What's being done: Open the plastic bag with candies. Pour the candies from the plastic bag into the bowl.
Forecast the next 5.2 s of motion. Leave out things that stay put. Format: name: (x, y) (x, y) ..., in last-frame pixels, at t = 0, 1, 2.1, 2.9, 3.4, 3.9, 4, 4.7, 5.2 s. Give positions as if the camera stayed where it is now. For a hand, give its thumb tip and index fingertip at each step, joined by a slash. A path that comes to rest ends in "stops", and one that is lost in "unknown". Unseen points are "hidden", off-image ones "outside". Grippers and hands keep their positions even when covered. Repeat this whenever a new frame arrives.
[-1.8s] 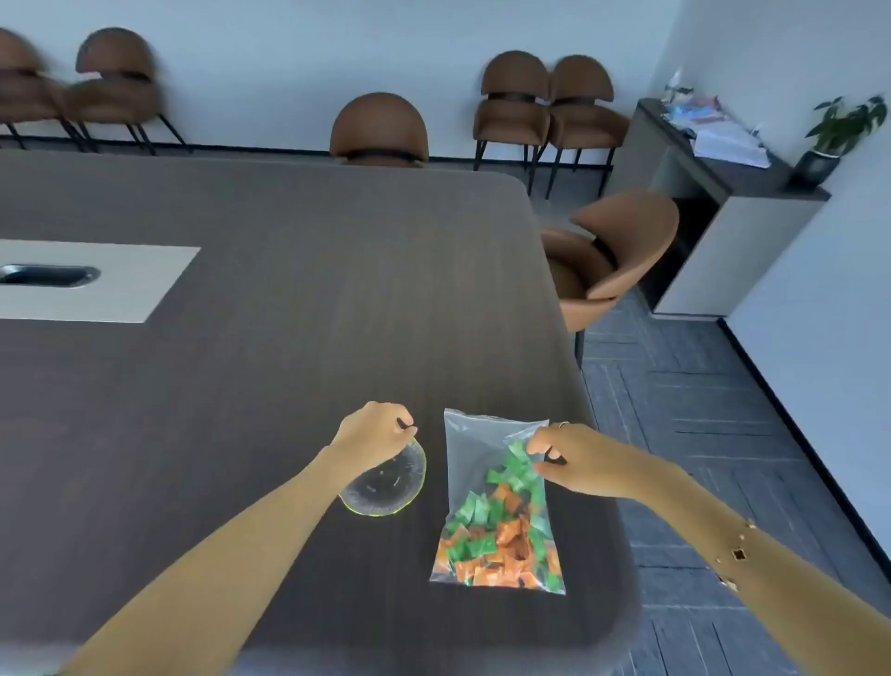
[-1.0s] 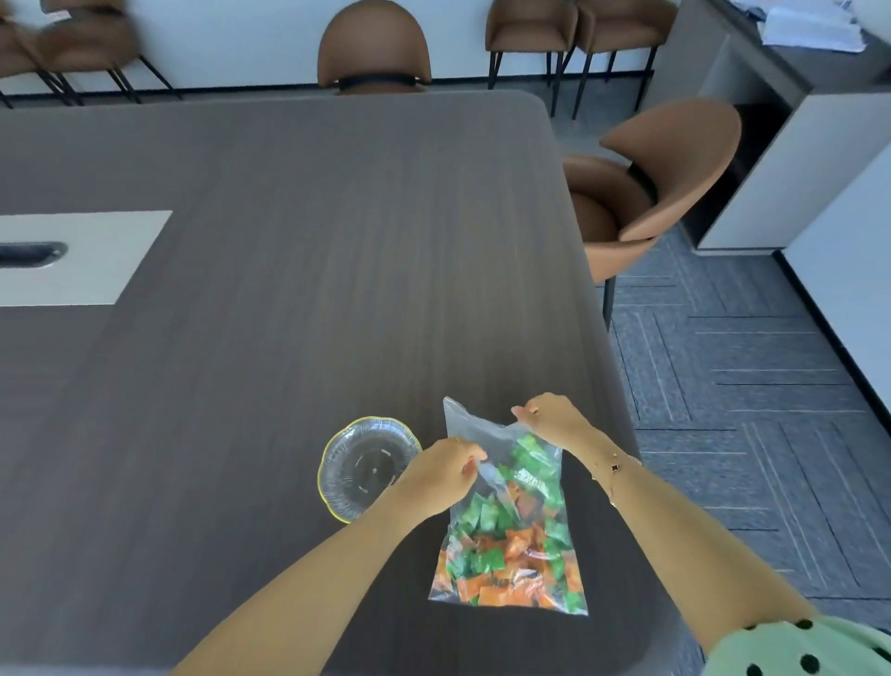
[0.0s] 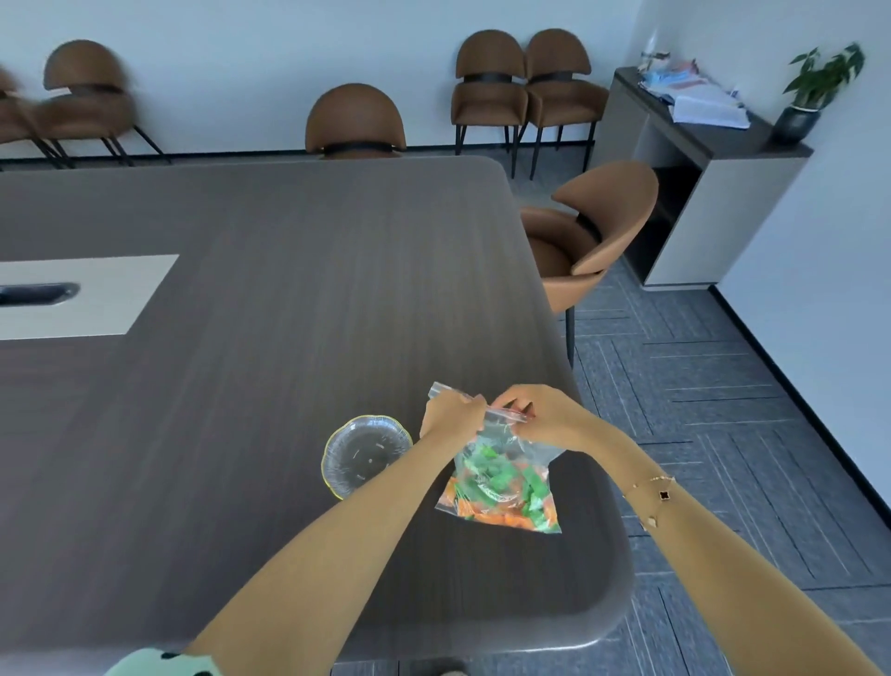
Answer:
clear plastic zip bag: (498, 467) (503, 479) (497, 479) (484, 476) (487, 467) (480, 465) (475, 463) (432, 452) (398, 458)
green and orange wrapped candies: (498, 491) (501, 496) (498, 497) (494, 500) (492, 500) (488, 500) (488, 504) (442, 505) (414, 504)
left hand: (483, 394)/(485, 420) (484, 416)/(481, 436) (459, 456)/(457, 471) (434, 467)/(426, 481) (429, 463)/(417, 480) (414, 457)/(400, 481) (403, 450)/(398, 474) (370, 508)/(365, 435) (382, 564)/(392, 481)
right hand: (520, 428)/(495, 407) (484, 426)/(492, 441) (498, 417)/(505, 418) (492, 466)/(520, 471) (538, 420)/(545, 434) (503, 478)/(512, 464) (504, 463)/(504, 453) (459, 415)/(466, 427) (421, 462)/(412, 467)

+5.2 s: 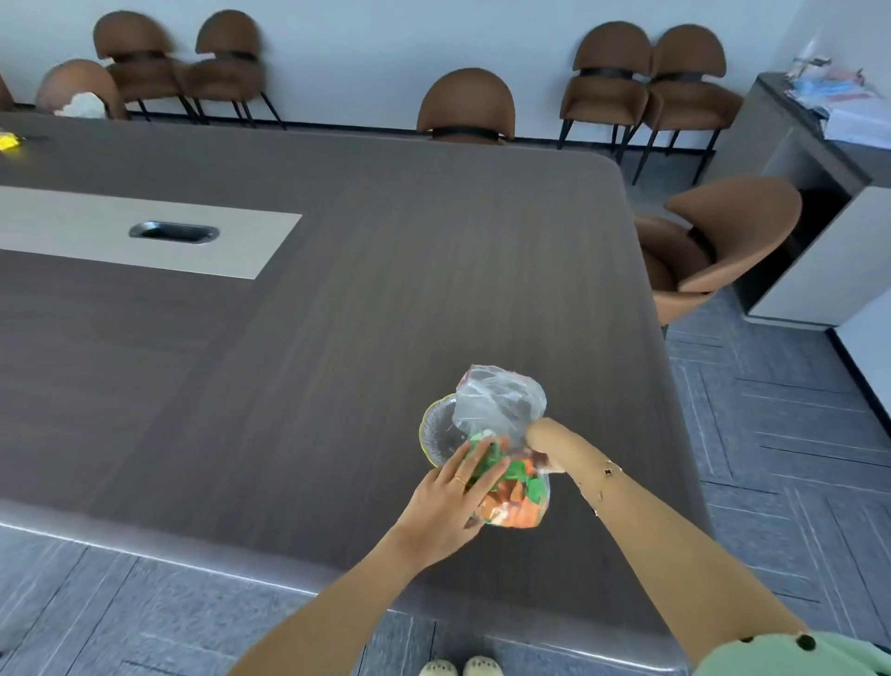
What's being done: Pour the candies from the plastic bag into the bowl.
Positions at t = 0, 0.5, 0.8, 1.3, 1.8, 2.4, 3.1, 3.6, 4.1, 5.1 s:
clear plastic zip bag: (503, 439) (471, 442) (466, 436) (465, 424) (472, 427) (471, 415) (470, 412) (468, 401) (472, 386) (468, 371)
green and orange wrapped candies: (511, 486) (495, 481) (479, 467) (471, 440) (470, 445) (465, 438) (463, 433) (466, 428) (467, 420) (465, 435)
left hand: (481, 535)/(503, 459) (472, 479)/(466, 457) (465, 475)/(459, 460) (447, 436)/(453, 408) (454, 426)/(436, 430) (426, 408)/(412, 414) (435, 395)/(436, 401) (433, 371)/(424, 384) (434, 351)/(426, 361) (434, 310)/(428, 321)
right hand: (524, 448)/(514, 451) (470, 432)/(473, 459) (458, 488)/(477, 441) (477, 456)/(490, 440) (506, 412)/(512, 422) (505, 385)/(522, 405) (517, 384)/(515, 396) (516, 386)/(509, 386) (516, 364)/(515, 370) (514, 333)/(519, 334)

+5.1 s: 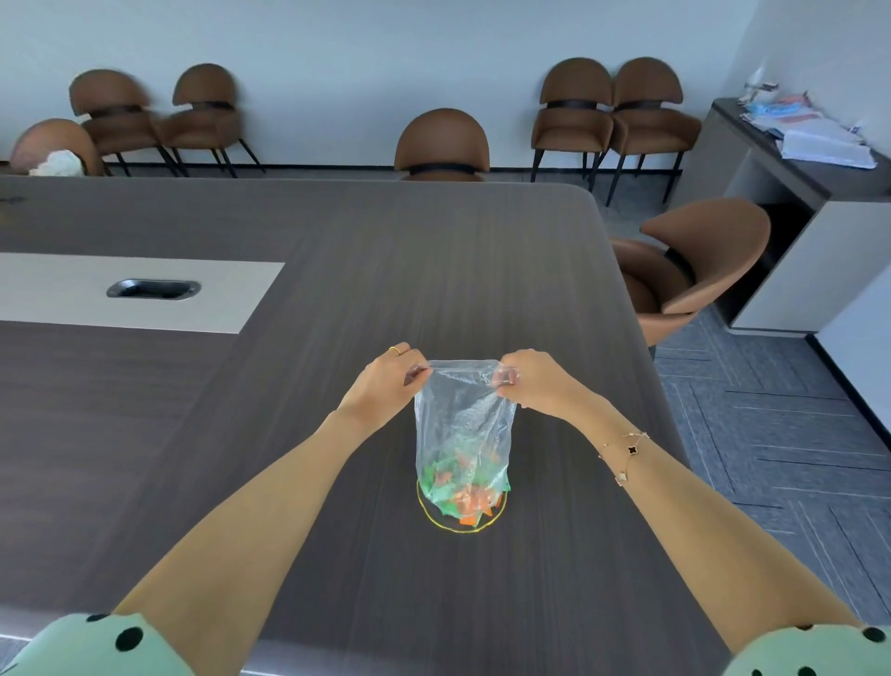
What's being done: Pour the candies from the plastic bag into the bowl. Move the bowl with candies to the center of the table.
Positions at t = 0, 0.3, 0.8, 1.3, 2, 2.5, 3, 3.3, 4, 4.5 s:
clear plastic zip bag: (464, 425) (462, 415) (443, 374) (373, 465) (365, 482) (345, 489) (345, 489) (345, 489) (345, 489) hidden
glass bowl with yellow rim: (462, 492) (462, 492) (462, 492) (462, 492) (462, 492) (462, 492) (464, 488) (467, 486) (478, 337) (483, 320)
green and orange wrapped candies: (465, 489) (462, 484) (462, 484) (462, 484) (462, 484) (462, 484) (465, 483) (467, 482) (478, 333) (483, 316)
left hand: (425, 369)/(419, 381) (420, 351)/(414, 362) (388, 328)/(387, 333) (291, 527)/(311, 501) (288, 531)/(297, 510) (413, 465)/(415, 448) (421, 478)/(423, 465) (427, 482)/(426, 464) (442, 332)/(446, 325) (452, 316)/(456, 312)
right hand: (508, 386)/(513, 385) (505, 367)/(512, 363) (485, 336)/(480, 332) (395, 558)/(392, 517) (408, 522)/(399, 499) (518, 495)/(518, 484) (499, 501)/(507, 484) (505, 496)/(510, 479) (506, 340)/(511, 336) (509, 321)/(508, 318)

